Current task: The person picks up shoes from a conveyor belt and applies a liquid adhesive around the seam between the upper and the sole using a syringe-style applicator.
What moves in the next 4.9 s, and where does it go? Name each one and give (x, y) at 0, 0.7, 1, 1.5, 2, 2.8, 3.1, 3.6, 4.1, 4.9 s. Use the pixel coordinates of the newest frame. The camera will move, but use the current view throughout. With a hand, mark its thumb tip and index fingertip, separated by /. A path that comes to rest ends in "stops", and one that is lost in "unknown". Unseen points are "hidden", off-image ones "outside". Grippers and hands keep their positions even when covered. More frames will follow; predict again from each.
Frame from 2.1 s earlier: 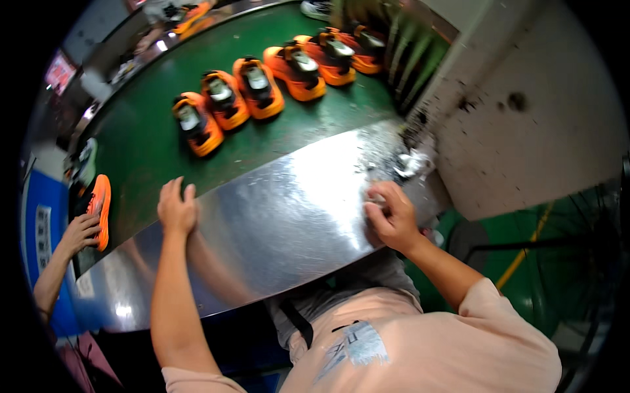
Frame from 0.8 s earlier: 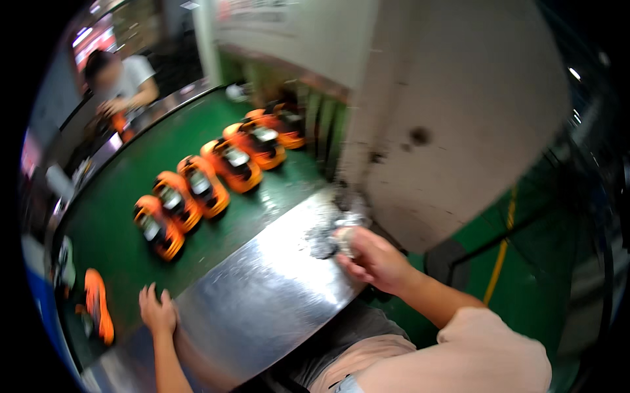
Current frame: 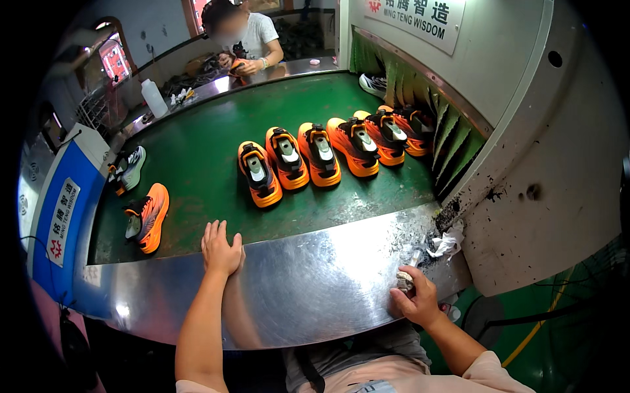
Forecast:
orange and black sneaker: (148, 218) (148, 218) (148, 218) (148, 218) (148, 218) (146, 214) (152, 220) (206, 249) (302, 290) (274, 321)
glue syringe with tape-wrapped grip: (408, 275) (410, 272) (410, 273) (408, 274) (415, 266) (420, 267) (418, 268) (409, 270) (443, 272) (282, 269)
left hand: (237, 237)/(223, 223) (239, 235)/(227, 222) (238, 235)/(227, 222) (238, 235)/(226, 224) (237, 235)/(226, 224) (160, 228)/(137, 231) (157, 224)/(144, 231) (196, 271)/(180, 267) (266, 307)/(253, 243) (322, 359)/(325, 348)
right hand: (392, 292)/(402, 270) (395, 288)/(404, 267) (395, 288)/(404, 267) (394, 288)/(404, 268) (403, 283)/(413, 260) (408, 279)/(416, 259) (406, 283)/(419, 261) (397, 284)/(402, 262) (456, 273)/(435, 270) (298, 216)/(263, 249)

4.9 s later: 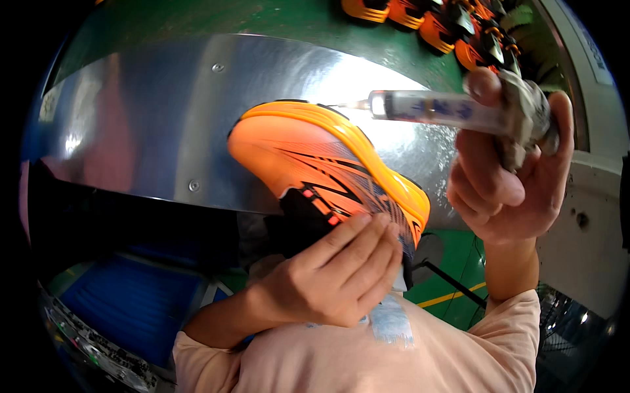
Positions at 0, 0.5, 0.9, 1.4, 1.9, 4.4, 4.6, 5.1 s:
orange and black sneaker: (330, 182) (337, 179) (335, 176) (325, 175) (328, 183) (394, 227) (343, 197) (334, 204)
glue syringe with tape-wrapped grip: (453, 111) (331, 82) (357, 102) (431, 179) (436, 217) (454, 181) (407, 132) (452, 200)
left hand: (377, 264)/(387, 248) (384, 279)/(386, 254) (382, 280)/(386, 257) (374, 271)/(386, 254) (362, 261)/(376, 251) (408, 250)/(443, 199) (333, 220)/(353, 220) (324, 251)/(338, 252)
right hand: (554, 85)/(473, 65) outside/(306, 48) (449, 8)/(346, 80) (534, 185)/(442, 174) (520, 236)/(444, 223) (480, 182)/(469, 178) (458, 101)/(416, 117) (529, 174)/(463, 201)

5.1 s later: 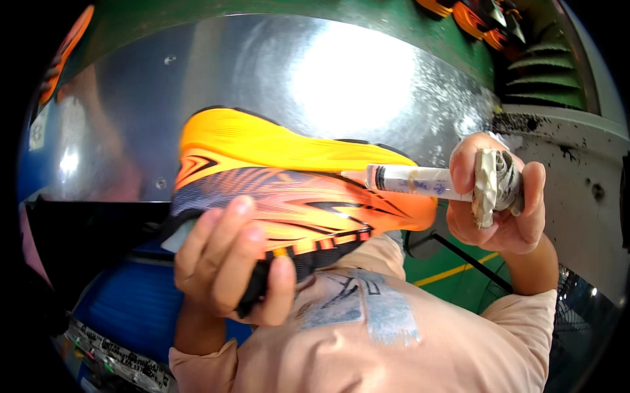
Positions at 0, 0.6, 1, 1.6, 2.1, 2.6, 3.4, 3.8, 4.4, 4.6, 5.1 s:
orange and black sneaker: (295, 192) (298, 201) (312, 191) (322, 133) (286, 44) outside outside stops
orange and black sneaker: hidden hidden hidden hidden hidden hidden hidden outside outside outside (219, 0)
glue syringe with tape-wrapped grip: (438, 183) (474, 230) (468, 254) (455, 224) (480, 190) (459, 152) (461, 168) (462, 164) (505, 61) (506, 54) (504, 78)
left hand: (280, 251)/(286, 257) (255, 242)/(249, 248) (289, 231)/(281, 228) (278, 148)/(302, 52) (265, 26)/outside unknown
right hand: (550, 150)/(455, 182) (539, 240)/(495, 237) (515, 295)/(454, 256) (474, 294)/(446, 233) (474, 234)/(467, 191) (430, 180)/(448, 159) (437, 182)/(454, 163) (438, 178)/(457, 159) (480, 61)/(498, 55) (484, 45)/(506, 47) (490, 76)/(498, 70)

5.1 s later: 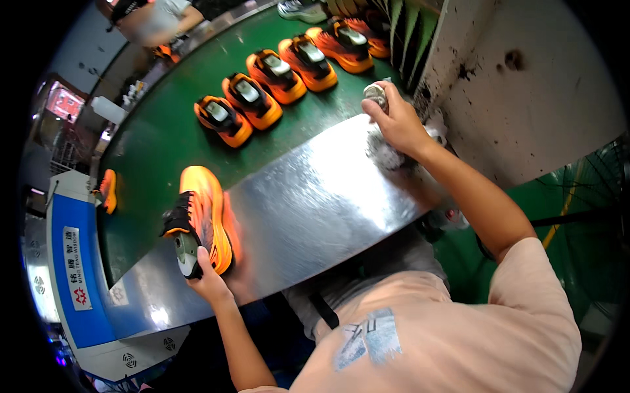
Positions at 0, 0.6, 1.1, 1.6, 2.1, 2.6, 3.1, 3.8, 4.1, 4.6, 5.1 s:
orange and black sneaker: (200, 221) (261, 220) (277, 260) (281, 256) (285, 252) (278, 258) (277, 261) (292, 253) (301, 234) (324, 228) (337, 230)
glue syringe with tape-wrapped grip: (377, 93) (417, 164) (357, 175) (215, 231) (220, 233) (263, 235) (317, 241) (379, 231) (382, 219) (392, 206) (388, 226)
left hand: (204, 251)/(191, 245) (247, 248)/(239, 210) (308, 289)/(311, 281) (320, 296)/(318, 283) (323, 296)/(320, 283) (318, 297)/(319, 286) (313, 292)/(311, 286) (312, 284)/(300, 269) (311, 259)/(293, 227) (318, 219)/(296, 213) (324, 194)/(299, 212)
right hand: (363, 108)/(373, 90) (435, 155)/(411, 162) (384, 165)/(361, 176) (189, 184)/(198, 226) (183, 193)/(214, 226) (252, 206)/(268, 229) (355, 210)/(324, 240) (434, 200)/(386, 234) (428, 195)/(384, 221) (435, 200)/(386, 211) (428, 235)/(379, 232)

